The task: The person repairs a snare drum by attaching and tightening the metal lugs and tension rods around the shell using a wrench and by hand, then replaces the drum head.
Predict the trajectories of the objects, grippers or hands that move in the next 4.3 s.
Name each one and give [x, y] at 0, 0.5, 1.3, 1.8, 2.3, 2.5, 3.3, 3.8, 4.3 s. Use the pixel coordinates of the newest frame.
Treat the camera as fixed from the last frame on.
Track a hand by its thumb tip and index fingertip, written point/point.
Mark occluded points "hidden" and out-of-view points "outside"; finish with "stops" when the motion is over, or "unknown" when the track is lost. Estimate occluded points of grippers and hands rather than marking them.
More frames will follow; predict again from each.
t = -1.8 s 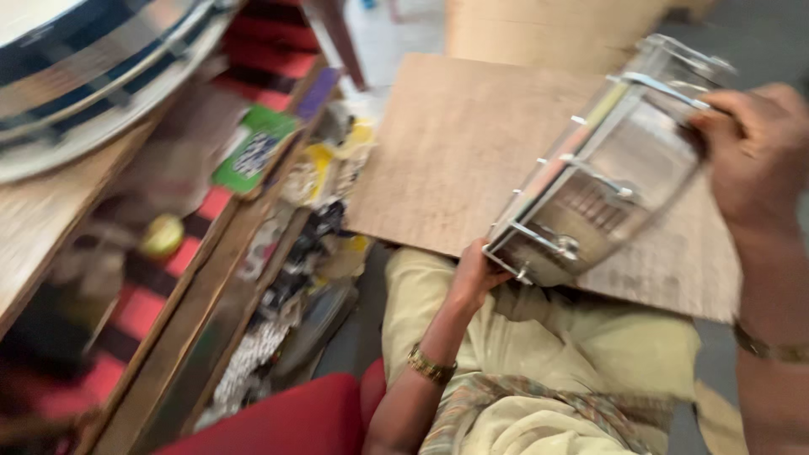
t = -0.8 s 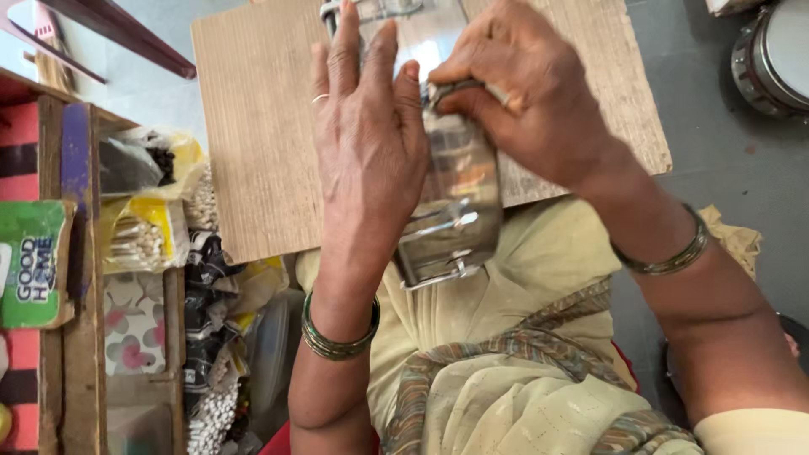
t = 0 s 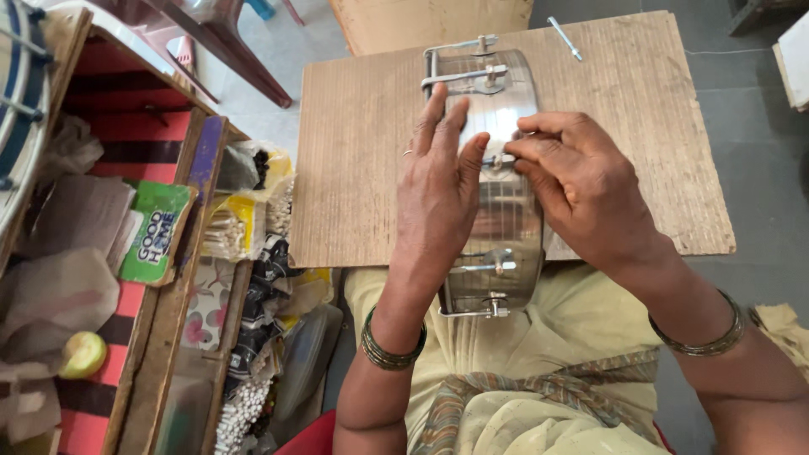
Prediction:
steel snare drum: [487, 183] [488, 195] [484, 200] [486, 203] [484, 198] [484, 194] stops
hooked metal tension rod: hidden [480, 164] [478, 161] [474, 167] [463, 162] [462, 163] [463, 164] [461, 166] [459, 169]
left hand: [482, 140]/[462, 105] [494, 167]/[480, 157] [492, 164]/[476, 145] [473, 167]/[420, 123] [460, 173]/[414, 133] [454, 172]/[415, 137] [456, 171]/[420, 140] [455, 172]/[425, 146] [456, 177]/[430, 159]
right hand: [519, 164]/[511, 144] [516, 164]/[511, 148] [511, 181]/[506, 147] [510, 170]/[513, 132] [509, 168]/[503, 139] [509, 171]/[514, 154] [503, 174]/[509, 161] [509, 175]/[507, 149] [512, 174]/[505, 151]

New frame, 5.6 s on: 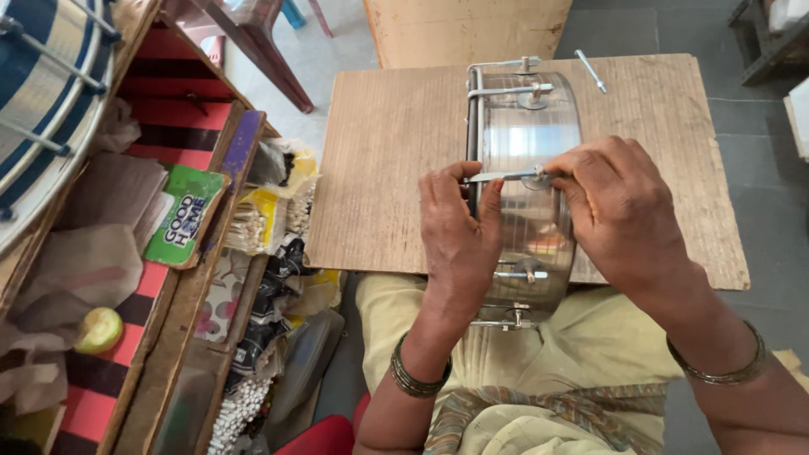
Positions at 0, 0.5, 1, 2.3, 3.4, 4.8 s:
steel snare drum: [523, 196] [517, 178] [503, 168] [502, 197] [513, 181] [519, 187]
hooked metal tension rod: [506, 176] [504, 160] [486, 136] [463, 150] [509, 165] [603, 196]
small metal nut: hidden [543, 159] [526, 143] hidden [552, 168] hidden
left hand: [498, 183]/[473, 169] [491, 180]/[462, 160] [480, 176]/[451, 155] [455, 168]/[443, 165] [453, 175]/[444, 173] [517, 184]/[516, 153]
right hand: [559, 182]/[554, 166] [544, 181]/[547, 163] [536, 177]/[526, 148] unknown

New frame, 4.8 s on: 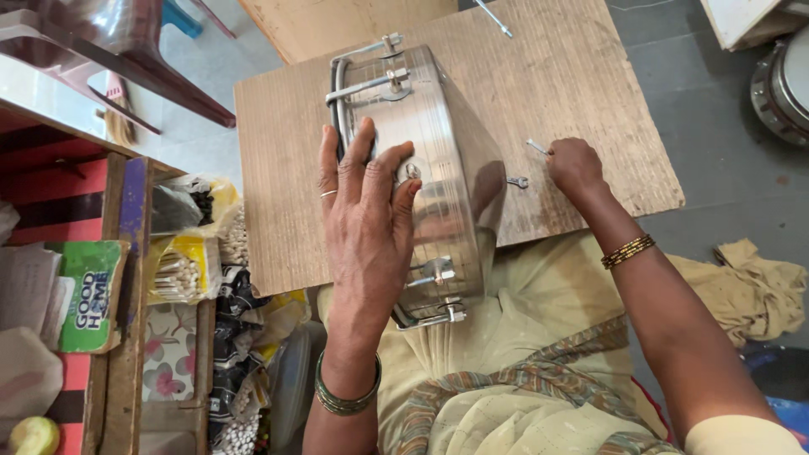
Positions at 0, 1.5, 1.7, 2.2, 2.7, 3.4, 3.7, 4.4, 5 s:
steel snare drum: [417, 183] [425, 195] [426, 191] [429, 183] [419, 167] [425, 163] [429, 167] [410, 162] [417, 163]
steel wrench: [513, 182] hidden [555, 184] [579, 184] [612, 174] [498, 153] [489, 160] [509, 204] [499, 206]
hooked metal tension rod: [537, 148] [525, 179] stops
hooked metal tension rod: [427, 279] [427, 279] [431, 271] [440, 248] [429, 199] [443, 212] [448, 219] [425, 203] [440, 173]
small metal nut: [447, 274] [447, 274] [447, 274] [447, 274] [447, 274] [447, 274] [447, 274] [439, 206] [443, 227]
left hand: [415, 181]/[404, 149] [421, 192]/[396, 182] [449, 254]/[420, 235] [454, 264]/[416, 252] [439, 211]/[409, 202] [459, 223]/[424, 216] [465, 229]/[430, 219] [443, 208]/[410, 206] [455, 180]/[419, 181]
right hand: [547, 155]/[549, 156] [531, 185]/[533, 182] [544, 182]/[550, 181] [584, 159]/[579, 159] [620, 116]/[609, 84] [493, 116]/[496, 95] [477, 129]/[475, 106] [511, 209]/[535, 197] [509, 226]/[524, 216]

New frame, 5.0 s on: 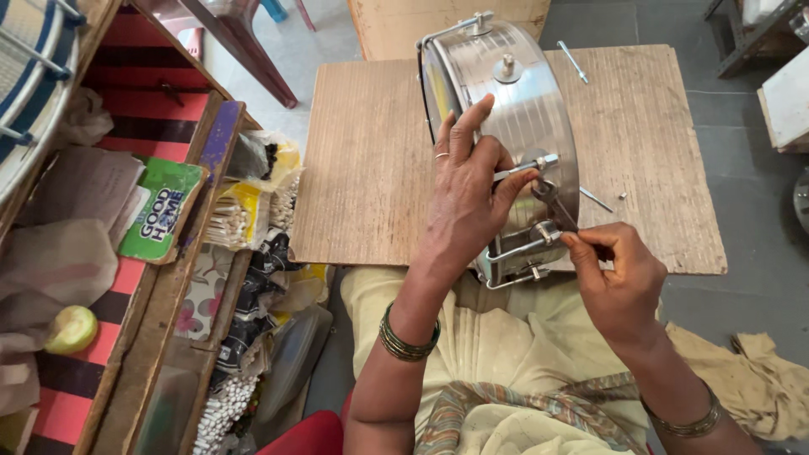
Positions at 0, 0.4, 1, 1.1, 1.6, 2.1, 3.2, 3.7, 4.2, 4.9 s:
steel snare drum: [506, 152] [512, 154] [522, 154] [524, 155] [528, 159] [518, 144] [504, 141] [505, 143] [517, 141] [509, 142]
steel wrench: [562, 215] [666, 190] [636, 158] [619, 154] [595, 158] [646, 200] hidden [560, 229] stops
hooked metal tension rod: [518, 169] [526, 186] [535, 197] [534, 200] [531, 211] [514, 184] [494, 159] [500, 162] [517, 159] [506, 151]
small metal nut: [551, 159] [551, 159] [551, 159] [551, 159] [572, 203] [536, 165] [536, 165] [536, 165] [546, 154] [543, 147]
left hand: [537, 175]/[502, 169] [540, 193]/[507, 186] [551, 202]/[517, 197] [552, 206]/[518, 199] [551, 219]/[517, 205] [533, 196]/[498, 183] [492, 166]/[475, 125] [491, 168]/[480, 128] [508, 163]/[498, 120] [501, 152]/[491, 115]
right hand: [569, 234]/[587, 228] [654, 206]/[648, 193] [649, 128]/[676, 86] [626, 121]/[638, 87] [591, 136]/[590, 108] [658, 211]/[677, 188] [598, 202]/[593, 186] [597, 164]/[599, 145] [554, 162]/[546, 146] [546, 161]/[545, 137]

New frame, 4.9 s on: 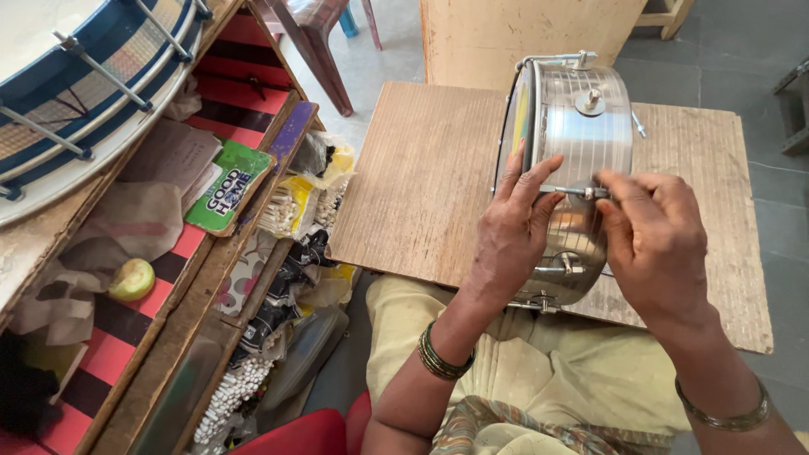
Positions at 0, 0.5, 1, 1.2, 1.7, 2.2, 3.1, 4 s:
left hand: [559, 191]/[556, 155] [557, 190]/[556, 151] [558, 191]/[556, 152] [557, 191]/[554, 154] [556, 192]/[549, 152] [563, 194]/[525, 164] [562, 193]/[527, 176] [563, 195]/[523, 176]

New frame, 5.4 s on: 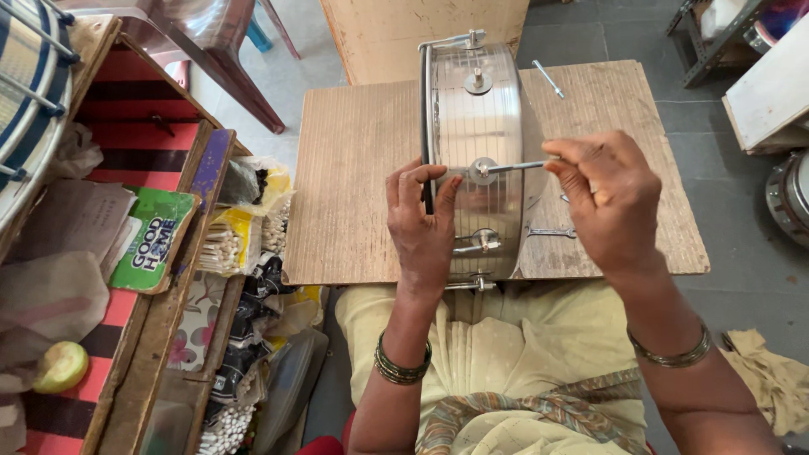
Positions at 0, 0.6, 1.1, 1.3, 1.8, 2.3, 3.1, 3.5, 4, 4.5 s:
steel snare drum: [473, 164] [473, 160] [471, 161] [470, 160] [466, 151] [468, 156] [454, 148] [447, 164] [447, 196] [440, 176]
steel wrench: [551, 233] [551, 233] [551, 233] [551, 233] [551, 233] [551, 233] [534, 223] [538, 219] [549, 219] [555, 228]
hooked metal tension rod: [518, 166] [515, 157] [515, 156] [519, 142] hidden hidden [560, 206] stops
left hand: [457, 177]/[440, 170] [457, 183]/[470, 163] [452, 182]/[464, 163] [451, 184]/[465, 164] [443, 182]/[445, 163] [465, 250]/[441, 250] [455, 253]/[436, 246] [455, 259]/[435, 253] [448, 251]/[423, 245] [444, 177]/[415, 169]
right hand: [554, 158]/[557, 142] [543, 150]/[540, 138] [550, 143]/[551, 136] [539, 127]/[543, 117] [472, 144]/[456, 128] [584, 182]/[578, 176] [549, 228]/[547, 218] [552, 213]/[553, 209] [556, 215]/[562, 216] [560, 227]/[577, 222]

